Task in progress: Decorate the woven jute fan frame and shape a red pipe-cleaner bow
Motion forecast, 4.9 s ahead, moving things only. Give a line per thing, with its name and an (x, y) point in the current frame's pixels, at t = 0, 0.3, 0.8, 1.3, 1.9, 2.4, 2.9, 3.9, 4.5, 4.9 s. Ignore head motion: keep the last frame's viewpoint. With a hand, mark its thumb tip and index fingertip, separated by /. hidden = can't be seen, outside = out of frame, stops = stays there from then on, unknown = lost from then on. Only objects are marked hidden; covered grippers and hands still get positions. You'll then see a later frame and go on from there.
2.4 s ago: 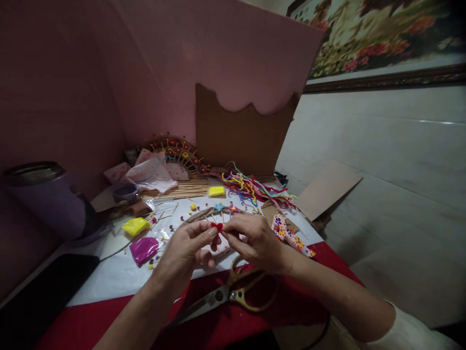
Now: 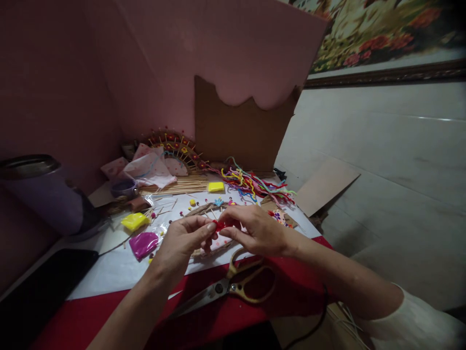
red pipe cleaner: (218, 227) (218, 222) (218, 220) (218, 219) (213, 224) (215, 222) (219, 227) (217, 224) (216, 223) (208, 220)
left hand: (218, 226)/(215, 234) (217, 225)/(217, 227) (220, 228)/(221, 229) (219, 224)/(220, 221) (212, 219)/(213, 226) (217, 224)/(214, 234) (219, 224)/(219, 236) (221, 225)/(222, 234) (219, 224)/(219, 233) (214, 220)/(211, 232)
right hand: (223, 231)/(223, 230) (222, 224)/(224, 234) (222, 221)/(228, 233) (222, 219)/(224, 227) (219, 223)/(222, 228) (224, 223)/(225, 223) (223, 225)/(226, 228) (223, 225)/(225, 229) (223, 222)/(226, 229) (212, 227)/(216, 232)

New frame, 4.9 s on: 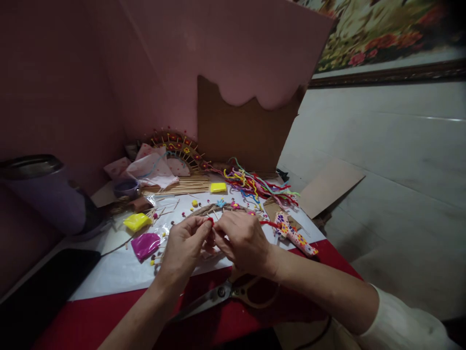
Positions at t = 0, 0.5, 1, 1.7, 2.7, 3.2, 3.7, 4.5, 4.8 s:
right hand: (215, 229)/(219, 234) (217, 229)/(216, 232) (219, 227)/(213, 229) (223, 219)/(224, 226) (220, 229)/(215, 226) (226, 232)/(217, 231) (225, 232)/(218, 229) (224, 233)/(216, 231) (229, 231)/(220, 230)

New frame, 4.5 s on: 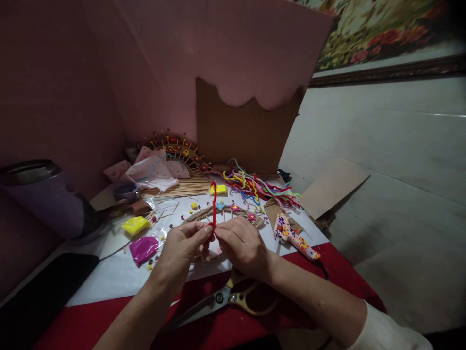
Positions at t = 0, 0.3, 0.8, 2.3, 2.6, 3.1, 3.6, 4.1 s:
red pipe cleaner: (214, 224) (218, 226) (218, 226) (227, 234) (226, 236) (225, 243) (227, 232) (227, 231)
left hand: (215, 226)/(212, 239) (218, 231)/(217, 240) (218, 231)/(215, 241) (226, 234)/(222, 240) (224, 236)/(220, 243) (226, 245)/(222, 250) (231, 238)/(227, 235) (234, 237)/(230, 240)
right hand: (221, 238)/(213, 236) (226, 236)/(217, 234) (224, 235)/(220, 232) (230, 239)/(232, 236) (231, 237)/(228, 234) (227, 243)/(230, 238) (232, 230)/(233, 227) (231, 228)/(232, 227)

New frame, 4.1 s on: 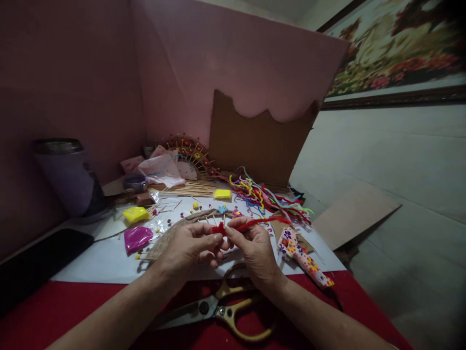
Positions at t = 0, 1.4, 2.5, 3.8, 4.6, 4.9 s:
left hand: (229, 236)/(225, 239) (228, 233)/(222, 240) (224, 233)/(215, 241) (220, 224)/(223, 237) (226, 232)/(219, 244) (230, 234)/(219, 248)
right hand: (227, 226)/(229, 228) (226, 228)/(228, 229) (222, 235)/(226, 236) (227, 234)/(229, 233) (224, 234)/(227, 232) (227, 231)/(231, 228)

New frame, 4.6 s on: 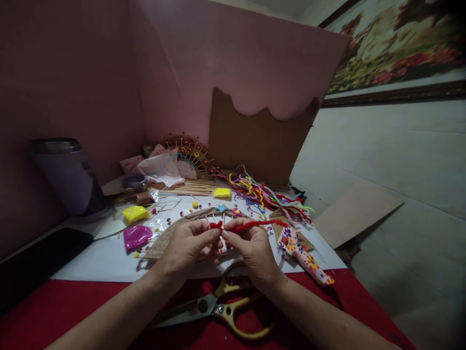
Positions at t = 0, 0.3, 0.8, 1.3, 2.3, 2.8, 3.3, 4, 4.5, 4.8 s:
left hand: (224, 230)/(217, 242) (228, 232)/(217, 246) (232, 237)/(220, 248) (231, 236)/(223, 246) (223, 231)/(214, 248) (224, 234)/(216, 251) (223, 229)/(213, 245) (223, 227)/(217, 234) (222, 229)/(216, 233) (219, 229)/(214, 234)
right hand: (223, 232)/(226, 231) (225, 229)/(229, 227) (223, 231)/(230, 228) (224, 231)/(231, 228) (231, 228)/(224, 221) (229, 232)/(221, 232) (227, 230)/(222, 236) (220, 223)/(224, 229) (216, 228)/(220, 227) (214, 232)/(216, 227)

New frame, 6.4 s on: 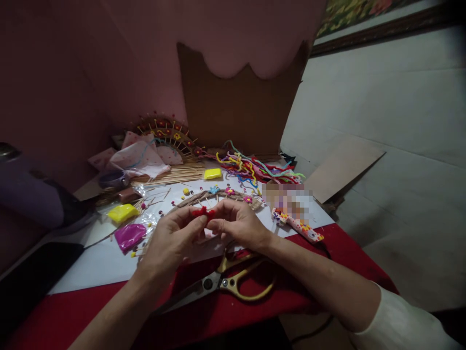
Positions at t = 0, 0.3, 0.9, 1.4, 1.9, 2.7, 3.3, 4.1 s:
red pipe cleaner: (202, 212) (202, 211) (208, 222) (203, 215) (201, 210) (202, 209) (203, 211) (202, 208)
left hand: (212, 217)/(209, 221) (209, 216)/(207, 216) (216, 228)/(214, 235) (211, 220)/(207, 230) (206, 213)/(211, 215) (202, 210)/(205, 218) (204, 214)/(204, 220) (208, 218)/(204, 220)
right hand: (206, 225)/(211, 220) (208, 219)/(210, 215) (219, 215)/(213, 223) (216, 213)/(213, 217) (221, 204)/(213, 200) (205, 206)/(211, 214) (203, 208)/(208, 214) (204, 215)/(207, 214)

